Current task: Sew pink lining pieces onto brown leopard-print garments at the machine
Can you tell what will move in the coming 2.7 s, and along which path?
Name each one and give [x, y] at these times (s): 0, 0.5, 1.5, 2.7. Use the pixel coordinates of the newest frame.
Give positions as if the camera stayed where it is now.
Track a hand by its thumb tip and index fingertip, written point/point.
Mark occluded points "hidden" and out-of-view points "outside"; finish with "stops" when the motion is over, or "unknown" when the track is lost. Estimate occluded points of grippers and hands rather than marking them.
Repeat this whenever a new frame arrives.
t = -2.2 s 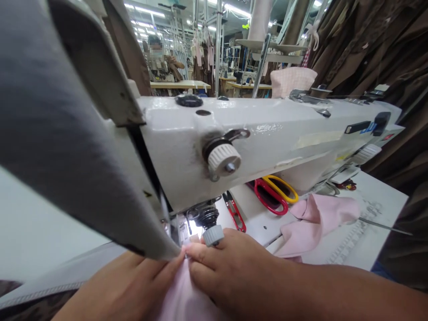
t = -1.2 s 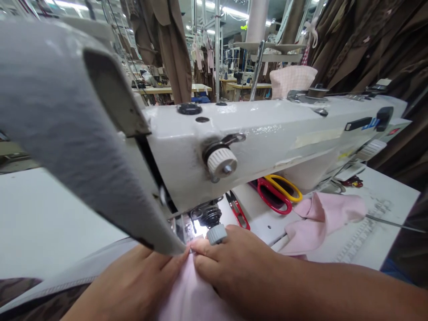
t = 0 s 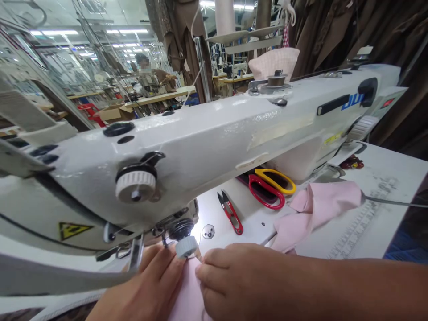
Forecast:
brown leopard-print garment: [70, 312] [71, 303] [60, 319] [80, 311]
pink lining piece: [189, 296] [171, 301] [176, 305] [181, 306]
pink lining piece: [313, 212] [316, 231] [316, 245] [316, 245]
left hand: [167, 278]/[186, 262] [152, 283]/[176, 261] [163, 271]/[177, 260] unknown
right hand: [209, 311]/[213, 301] [183, 317]/[179, 311] [201, 316]/[201, 319] [191, 312]/[195, 314]

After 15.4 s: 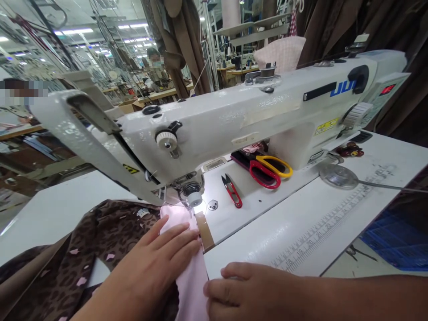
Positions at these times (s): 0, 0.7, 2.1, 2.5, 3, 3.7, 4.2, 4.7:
brown leopard-print garment: [90, 250] [104, 240] [111, 235] [111, 236] [107, 236] [107, 237] [112, 228] [109, 235]
left hand: [172, 256]/[203, 245] [168, 242]/[190, 228] [175, 249]/[195, 241] [174, 254]/[198, 238] [167, 251]/[195, 234] [164, 252]/[195, 232] [169, 237]/[193, 224] [173, 262]/[190, 249]
right hand: outside outside/[209, 320] outside [211, 319]/[215, 309] [211, 316]/[216, 307] [212, 319]/[218, 306] [203, 313]/[215, 299] [205, 299]/[215, 299]

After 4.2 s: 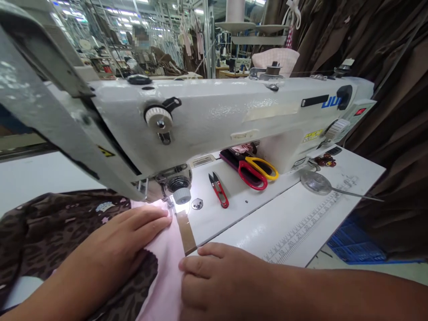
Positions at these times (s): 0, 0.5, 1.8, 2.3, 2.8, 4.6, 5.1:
brown leopard-print garment: [60, 232] [54, 241] [60, 228] [54, 213] [38, 227] [8, 238] [21, 237]
pink lining piece: [166, 263] [162, 276] [161, 263] [155, 255] [164, 240] [167, 255] [164, 254]
left hand: [141, 242]/[172, 227] [143, 272]/[165, 256] [147, 247]/[167, 242] [141, 232]/[155, 232] [158, 257]/[172, 256] unknown
right hand: outside/[191, 313] [179, 314]/[191, 313] [180, 303]/[190, 287] [182, 268]/[184, 264] [175, 273]/[183, 256] [168, 281]/[185, 251] [179, 283]/[194, 262]

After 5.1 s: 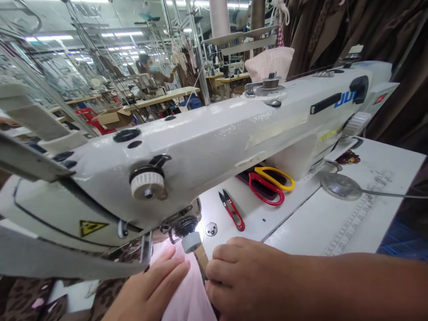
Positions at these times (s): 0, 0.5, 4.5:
pink lining piece: [187, 292] [188, 297] outside
right hand: outside/[219, 299] [206, 316]/[213, 306] unknown

